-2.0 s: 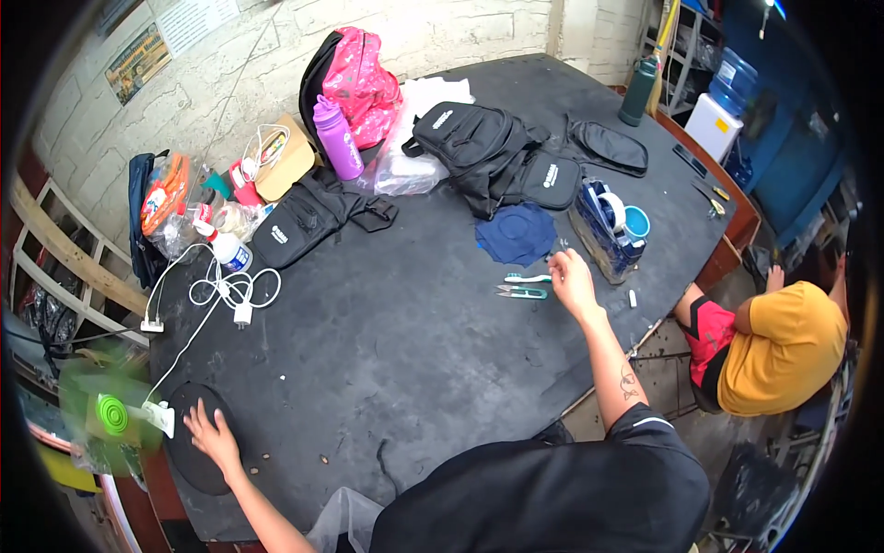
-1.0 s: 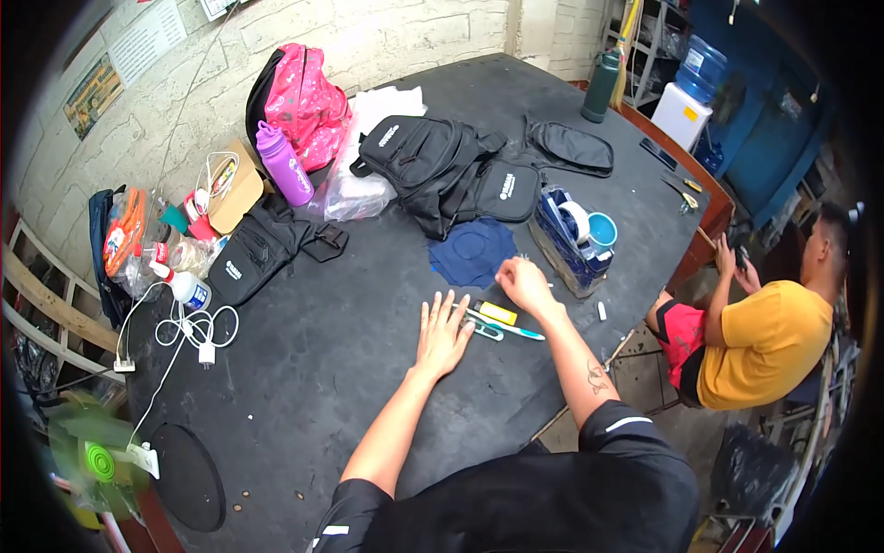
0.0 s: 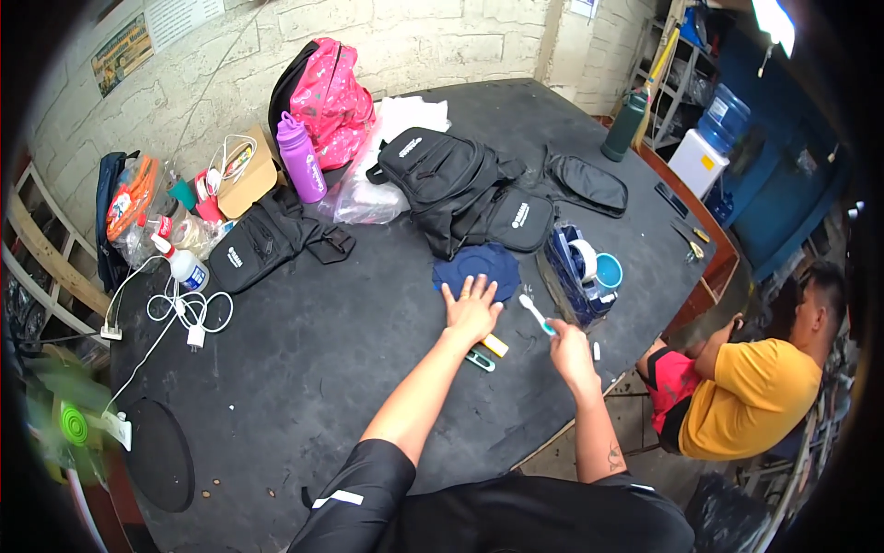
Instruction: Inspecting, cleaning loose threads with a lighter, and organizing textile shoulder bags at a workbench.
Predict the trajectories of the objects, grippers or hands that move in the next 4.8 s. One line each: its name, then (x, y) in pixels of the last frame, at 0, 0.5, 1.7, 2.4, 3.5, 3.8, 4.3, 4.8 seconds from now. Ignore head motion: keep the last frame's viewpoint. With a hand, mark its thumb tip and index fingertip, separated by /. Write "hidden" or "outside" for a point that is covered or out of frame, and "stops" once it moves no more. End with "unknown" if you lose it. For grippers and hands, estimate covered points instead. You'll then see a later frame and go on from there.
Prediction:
black Yamaha shoulder bag: (434, 166) (434, 166) (434, 166) (434, 166) (434, 166) (433, 165) (373, 97) (284, 349)
teal and white toothbrush: (543, 321) (537, 306) (544, 360) stops
small white chalk piece: (597, 351) (597, 351) (596, 348) hidden (574, 335) (574, 337) stops
left hand: (497, 306)/(492, 282) (486, 310)/(485, 287) (381, 390)/(373, 370) (378, 388)/(374, 373) (393, 320)/(389, 306) (407, 190)/(396, 194) (328, 112)/(314, 97) (271, 356)/(249, 319)
right hand: (563, 332)/(556, 318) (540, 308)/(540, 307) (597, 345)/(604, 336) (538, 281)/(537, 281) (577, 337)/(578, 333) (561, 347)/(563, 340) (563, 344)/(565, 342) (464, 364)/(467, 347)

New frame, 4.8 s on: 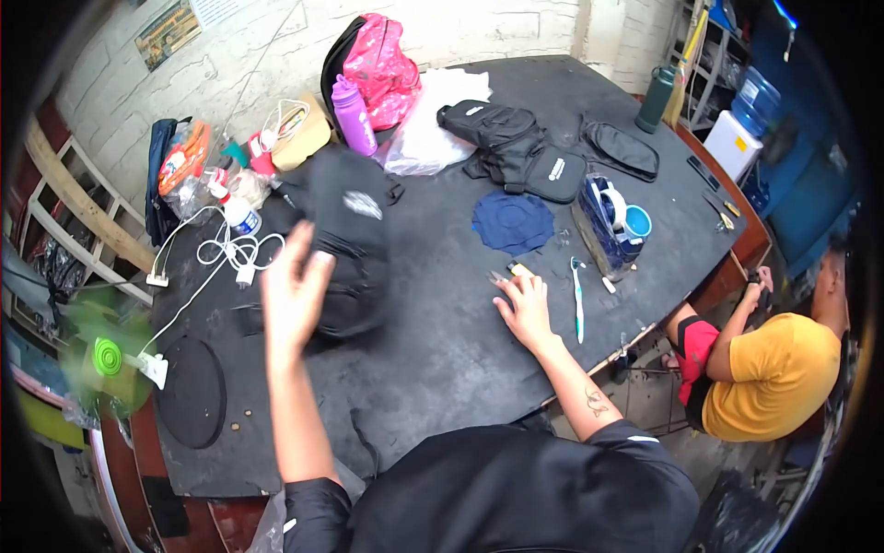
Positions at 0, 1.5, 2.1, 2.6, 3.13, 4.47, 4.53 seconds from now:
black Yamaha shoulder bag: (343, 242) (394, 298) (389, 294) (404, 268) (387, 238) (359, 293) (361, 291)
green thread snips: (503, 283) (424, 281) (397, 281) (453, 343) (479, 270) (434, 268) (432, 277)
left hand: (326, 260)/(309, 230) (355, 278)/(359, 282) (342, 287)/(344, 293) (362, 291)/(379, 287) (339, 292)/(356, 275) (369, 288)/(380, 311) (373, 287)/(385, 306)
right hand: (501, 301)/(505, 284) (415, 298)/(419, 275) (405, 289)/(405, 272) (449, 314)/(424, 333) (467, 255)/(473, 254) (418, 270)/(421, 265) (416, 284)/(418, 276)

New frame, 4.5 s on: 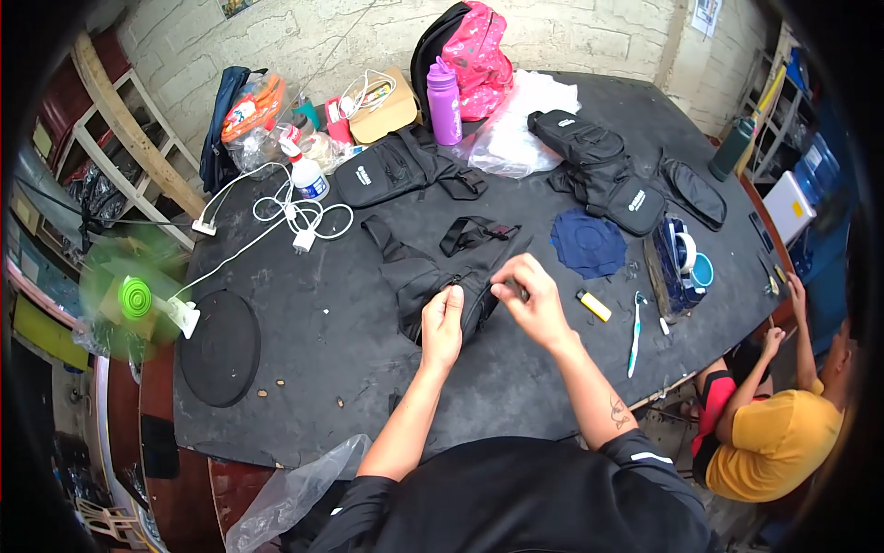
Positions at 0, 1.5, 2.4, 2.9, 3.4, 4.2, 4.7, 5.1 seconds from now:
black Yamaha shoulder bag: (447, 288) (457, 286) (460, 283) (481, 299) (485, 299) (488, 298) (489, 291) (487, 288)
green thread snips: (518, 288) hidden (530, 297) (535, 276) (526, 288) (536, 286) (531, 291) (504, 301)
left hand: (454, 285)/(460, 305) (474, 287)/(477, 308) (487, 287)/(488, 307) (475, 300)/(466, 301) (495, 274)/(496, 272) (480, 274)/(491, 273) (480, 290)/(485, 286) (477, 285)/(481, 284)
right hand: (498, 290)/(501, 282) (521, 273)/(523, 271) (507, 292)/(518, 284) (514, 275)/(519, 256) (524, 296)/(533, 279) (520, 295)/(526, 264) (520, 299)/(526, 281) (506, 304)/(512, 297)

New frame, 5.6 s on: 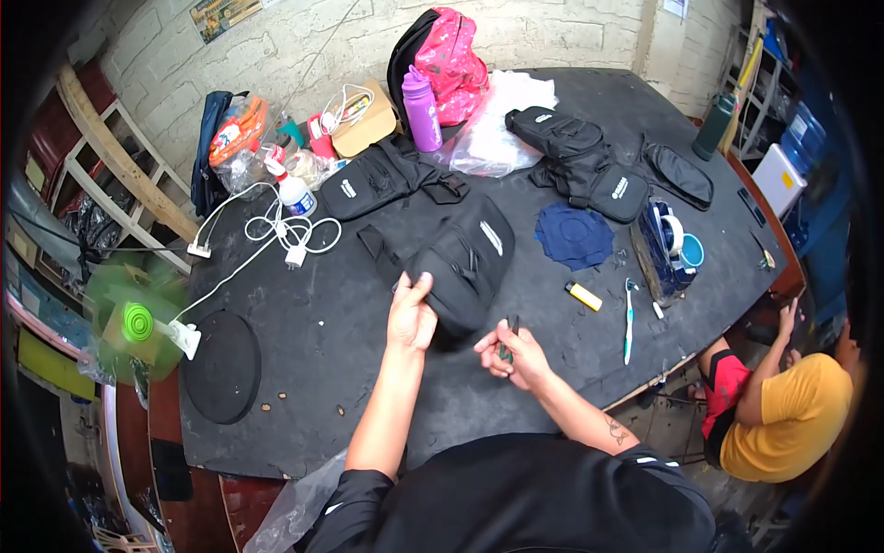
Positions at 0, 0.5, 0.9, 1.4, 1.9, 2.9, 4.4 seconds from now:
black Yamaha shoulder bag: (461, 265) (460, 230) (437, 260) (467, 262) (464, 256) (452, 303) (477, 236)
green thread snips: (510, 340) (534, 269) (528, 288) (535, 295) (527, 293) (508, 280) (500, 256)
left hand: (425, 275)/(431, 264) (401, 293)/(418, 266) (441, 290)/(446, 262) (420, 298)/(439, 289) (489, 289)/(491, 283) (432, 305)/(444, 297) (417, 269)/(459, 255)
right hand: (507, 316)/(480, 342) (537, 238)/(531, 250) (518, 259)/(518, 276) (526, 273)/(533, 282) (524, 272)/(530, 282) (498, 287)/(493, 270) (481, 251)/(491, 244)

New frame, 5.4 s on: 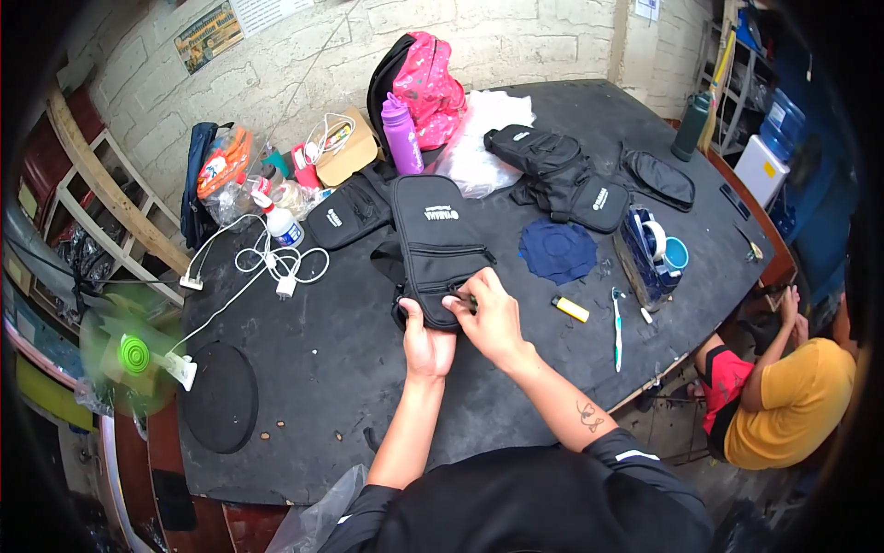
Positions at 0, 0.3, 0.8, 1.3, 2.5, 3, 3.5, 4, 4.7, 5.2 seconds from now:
black Yamaha shoulder bag: (439, 249) (429, 255) (390, 296) (415, 338) hidden hidden hidden hidden hidden hidden
green thread snips: (468, 300) (525, 272) (462, 344) (510, 281) (510, 269) (490, 289) (470, 306) (500, 270) hidden hidden
left hand: (398, 299)/(429, 271) (365, 303)/(392, 273) unknown
right hand: (450, 304)/(468, 299) (498, 275)/(505, 278) (447, 365)/(447, 332) (474, 295)/(475, 274) (514, 258)/(501, 262) (494, 266)/(500, 267) (478, 315)/(471, 297) (498, 285)/(492, 270) (485, 328)/(471, 295) (483, 327)/(468, 299)

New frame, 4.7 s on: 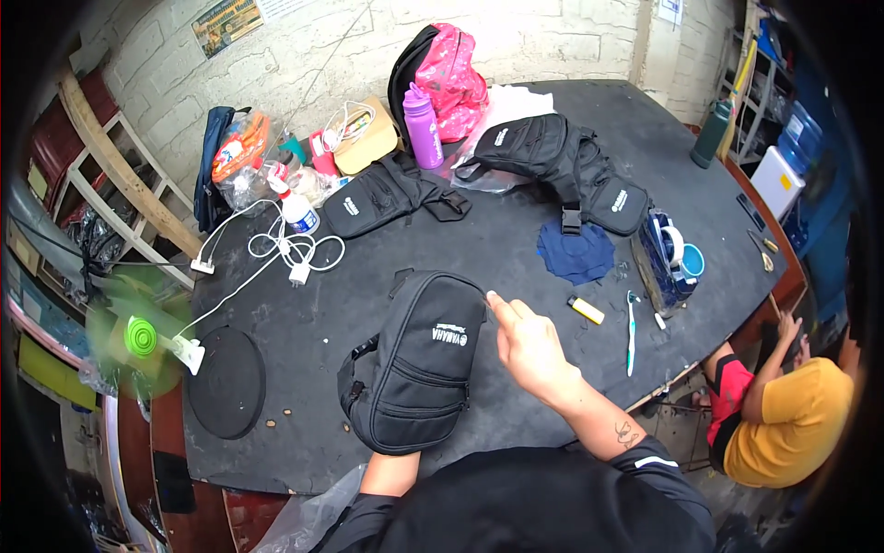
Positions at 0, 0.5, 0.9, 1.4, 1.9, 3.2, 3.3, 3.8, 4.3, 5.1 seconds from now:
black Yamaha shoulder bag: hidden hidden hidden hidden hidden (423, 347) (422, 347) (448, 308) (420, 301) (456, 278)
green thread snips: hidden hidden (490, 289) (490, 231) hidden (495, 250) (494, 252) (523, 218) (520, 298) hidden
right hand: (502, 325)/(490, 291) (500, 324)/(487, 295) (478, 309)/(475, 288) (480, 245)/(490, 254) (481, 249)/(471, 267) (474, 249)/(470, 264) (476, 250)/(468, 265) (510, 210)/(496, 229) (474, 346)/(473, 318) (468, 246)/(440, 241)

